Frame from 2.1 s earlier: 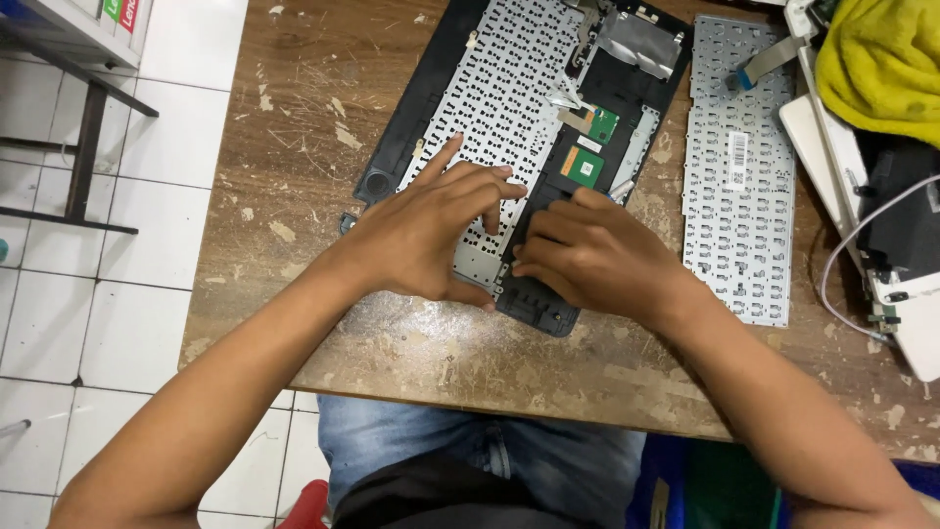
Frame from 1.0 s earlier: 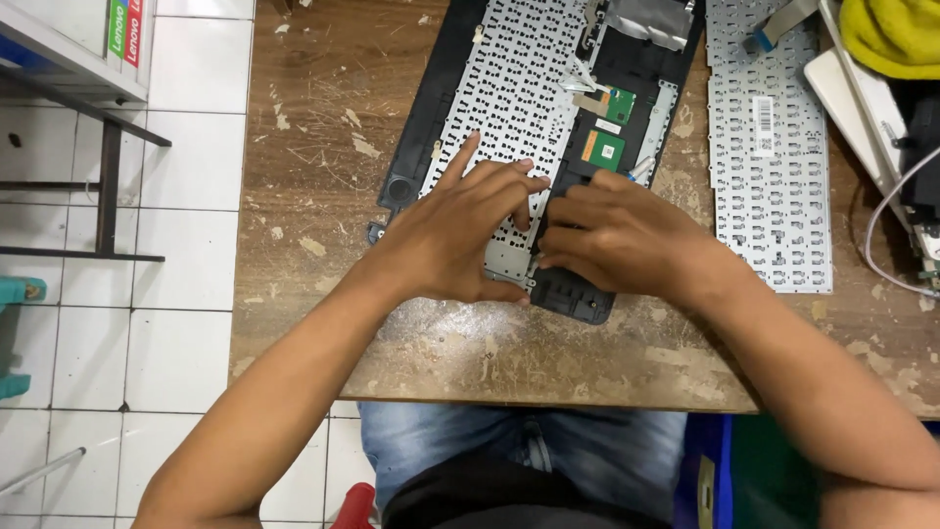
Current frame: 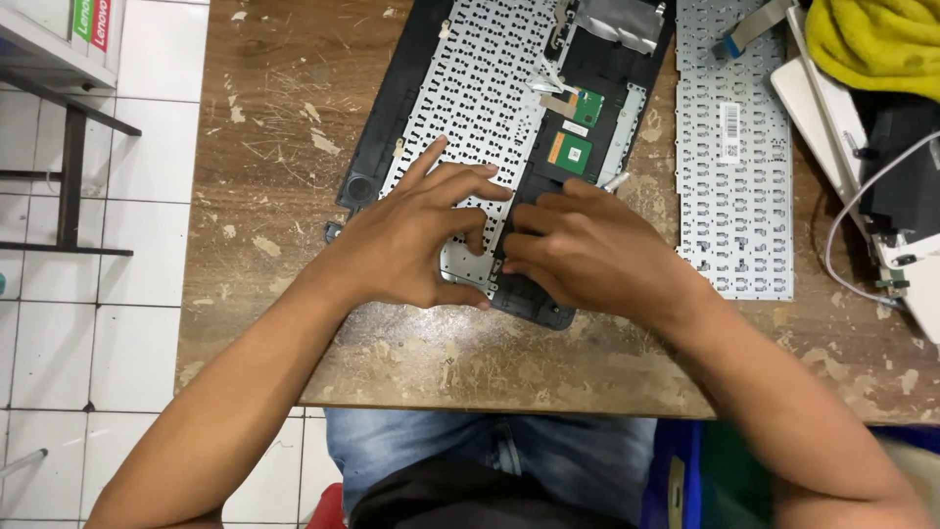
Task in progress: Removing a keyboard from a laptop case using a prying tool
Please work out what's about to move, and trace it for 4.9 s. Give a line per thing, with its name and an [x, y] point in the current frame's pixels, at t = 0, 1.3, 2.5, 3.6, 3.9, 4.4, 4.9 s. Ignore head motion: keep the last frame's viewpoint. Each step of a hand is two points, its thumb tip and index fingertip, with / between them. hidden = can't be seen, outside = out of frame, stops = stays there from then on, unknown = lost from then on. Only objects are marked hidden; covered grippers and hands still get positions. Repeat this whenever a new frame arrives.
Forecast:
blue-grip metal prying knife: [562, 225] [558, 228] [548, 192] [549, 198] [545, 192] [544, 194] [561, 184]
left hand: [486, 315]/[465, 263] [488, 313]/[483, 255] [468, 298]/[459, 251] [473, 300]/[468, 252] stops
right hand: [508, 267]/[519, 255] [513, 265]/[514, 258] [492, 237]/[508, 238] [504, 244]/[510, 248] [507, 246]/[507, 245] [507, 245]/[510, 244] [511, 236]/[510, 232]

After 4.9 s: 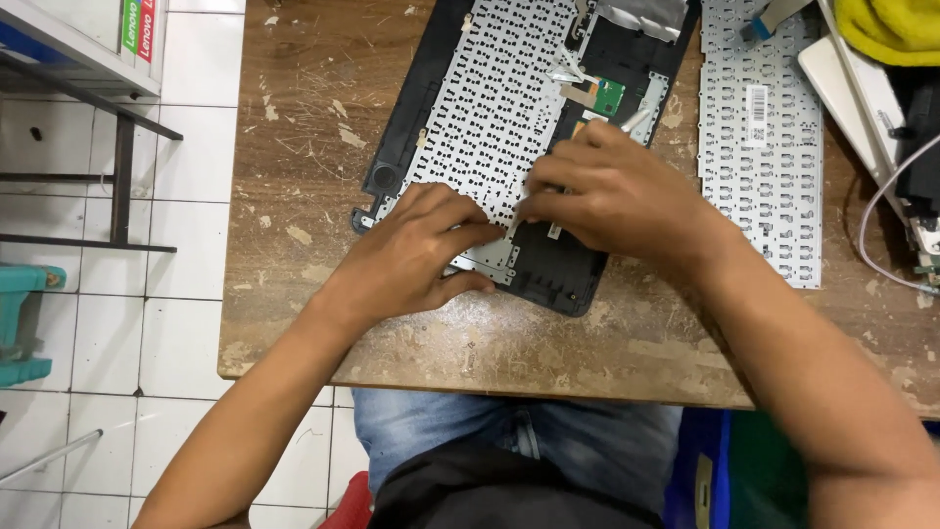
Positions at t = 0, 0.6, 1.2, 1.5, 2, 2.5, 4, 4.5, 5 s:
blue-grip metal prying knife: [580, 170] [575, 234] [569, 243] [567, 243] [564, 243] [565, 248] [562, 252] stops
left hand: [492, 288]/[491, 242] [500, 230]/[543, 183] [468, 273]/[545, 184] [469, 273]/[545, 183] [468, 272]/[545, 184] [468, 271]/[544, 180] [476, 292]/[549, 182] stops
right hand: [531, 222]/[530, 219] [529, 258]/[530, 247] [529, 251]/[530, 252] [523, 256]/[530, 252] [517, 260]/[529, 255] [514, 255]/[526, 254] [539, 256]/[519, 254] [520, 269]/[533, 282] [533, 264]/[522, 269]

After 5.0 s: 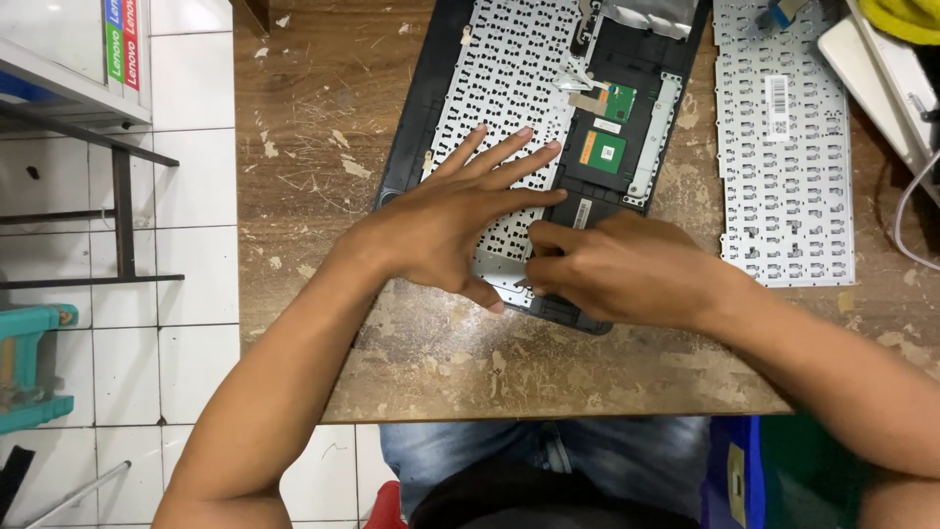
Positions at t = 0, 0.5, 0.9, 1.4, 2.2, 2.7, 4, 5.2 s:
blue-grip metal prying knife: [580, 272] [579, 267] [579, 263] [581, 252] [570, 259] [571, 266] [579, 234] [567, 218]
right hand: [554, 284]/[543, 289] [557, 271]/[537, 281] [539, 282]/[543, 281] [542, 268]/[537, 271] [537, 271]/[523, 280] [536, 283]/[530, 288] [533, 275]/[533, 270] [530, 261]/[523, 270]

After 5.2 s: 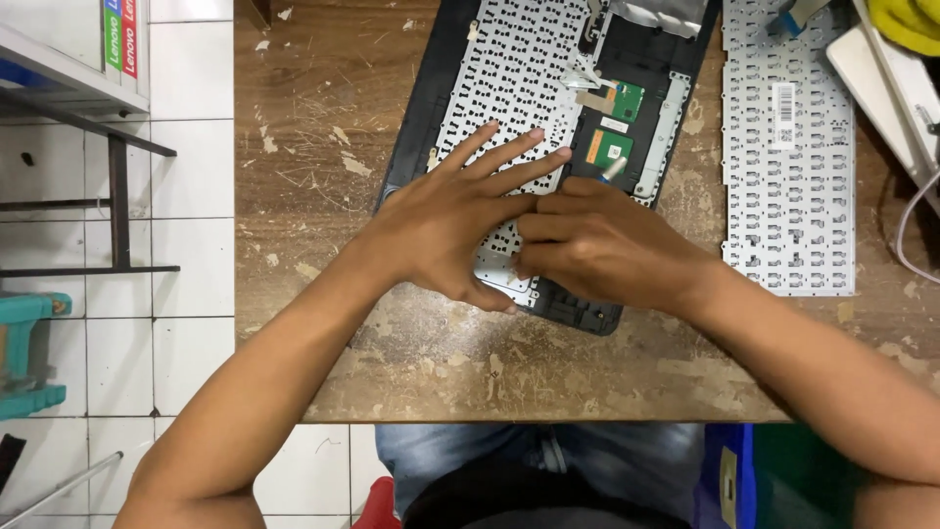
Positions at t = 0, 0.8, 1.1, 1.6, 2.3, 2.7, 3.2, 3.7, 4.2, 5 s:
black laptop top case with keyboard: [555, 110] [556, 109] [557, 107] [549, 110] [471, 72] stops
blue-grip metal prying knife: [570, 220] [578, 227] [574, 233] [609, 220] [594, 236] [594, 260] [590, 271] [593, 269] [579, 286] [578, 284]
left hand: [509, 315]/[553, 201] [511, 319]/[562, 198] [512, 316]/[561, 199] [517, 318]/[555, 212] [549, 259]/[532, 134] [542, 249]/[542, 149] [546, 249]/[562, 172] [548, 249]/[558, 181] [543, 249]/[557, 197] [547, 248]/[557, 196]
right hand: [531, 262]/[524, 272] [540, 268]/[524, 270] [527, 263]/[520, 267] [546, 256]/[550, 247] [560, 238]/[561, 236] [562, 256]/[571, 265] [556, 269]/[562, 269] [554, 266]/[561, 272] [555, 269]/[552, 278] [554, 261]/[556, 267]

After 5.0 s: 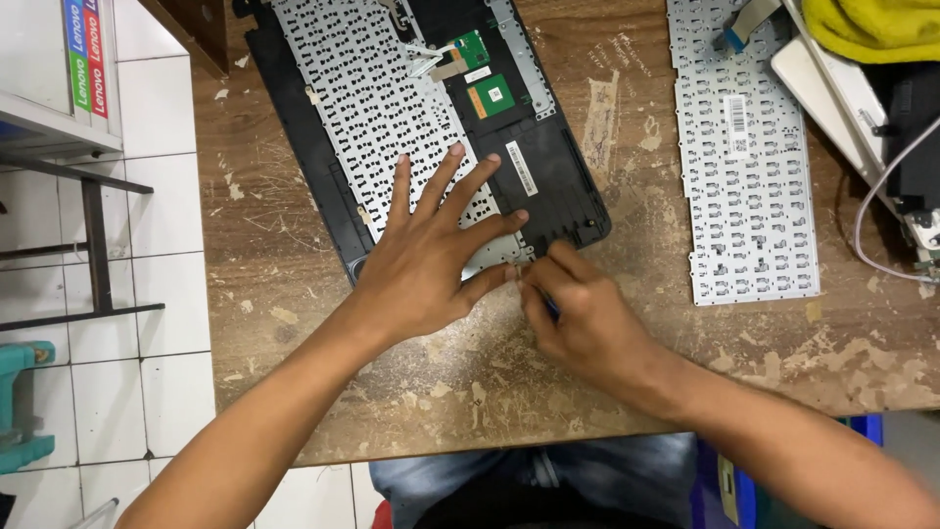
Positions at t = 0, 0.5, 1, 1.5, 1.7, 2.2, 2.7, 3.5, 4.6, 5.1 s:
blue-grip metal prying knife: [554, 307] [597, 274] [603, 268] [606, 259] [607, 251] [618, 216] [610, 216] [589, 229] [550, 223] [545, 207]
left hand: [519, 276]/[525, 222] [523, 294]/[526, 215] [518, 287]/[524, 213] [516, 289]/[515, 194] [517, 292]/[502, 201] [515, 295]/[489, 210] [513, 296]/[485, 221] [497, 308]/[502, 210] [443, 300]/[483, 242] [445, 307]/[475, 256]
right hand: [528, 286]/[531, 292] [562, 266]/[572, 256] [572, 276]/[569, 264] [566, 271]/[571, 257] [570, 267]/[566, 252] [584, 227]/[553, 219] [578, 225]/[545, 219] [551, 243]/[523, 246] [498, 265]/[497, 254] [497, 259]/[502, 252]

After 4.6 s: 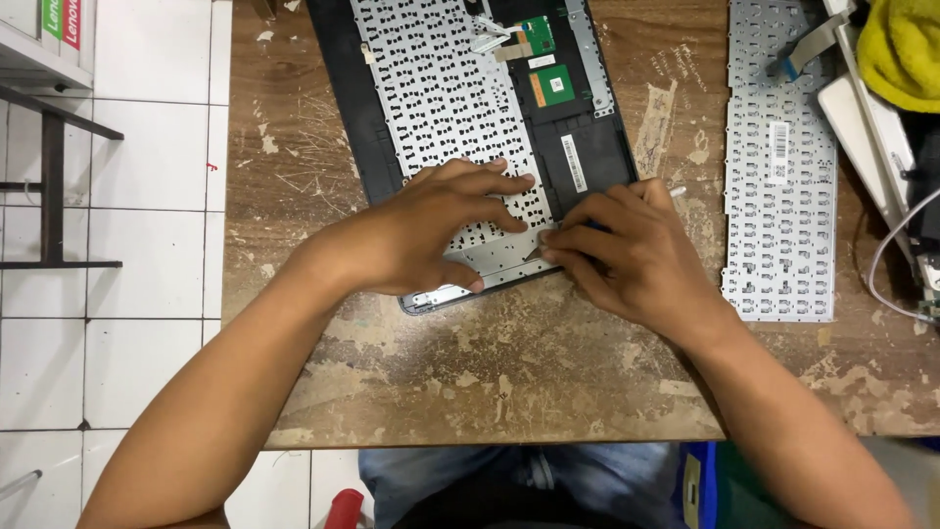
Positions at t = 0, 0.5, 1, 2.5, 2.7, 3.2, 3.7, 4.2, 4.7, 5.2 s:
black laptop top case with keyboard: [482, 91] [479, 92] [477, 94] [475, 99] [472, 100] [467, 109] [493, 120] [496, 120] [502, 121] [503, 121]
blue-grip metal prying knife: [605, 223] [598, 207] [599, 204] [587, 244] [584, 228] [573, 214] [545, 208] [520, 201] [512, 198] [525, 217]
left hand: [479, 290]/[526, 235] [482, 296]/[517, 248] [483, 300]/[519, 234] [497, 214]/[528, 200] [468, 224]/[495, 196] [440, 271]/[490, 209] [452, 283]/[507, 182] [459, 275]/[505, 150] [465, 273]/[507, 146] [453, 276]/[509, 168]
right hand: [543, 260]/[546, 249] [539, 254]/[546, 247] [549, 242]/[568, 243] [541, 255]/[543, 240] [563, 242]/[544, 220] [543, 260]/[523, 235] [494, 270]/[505, 259] [477, 275]/[501, 262] [482, 279]/[492, 265] [477, 283]/[487, 254]

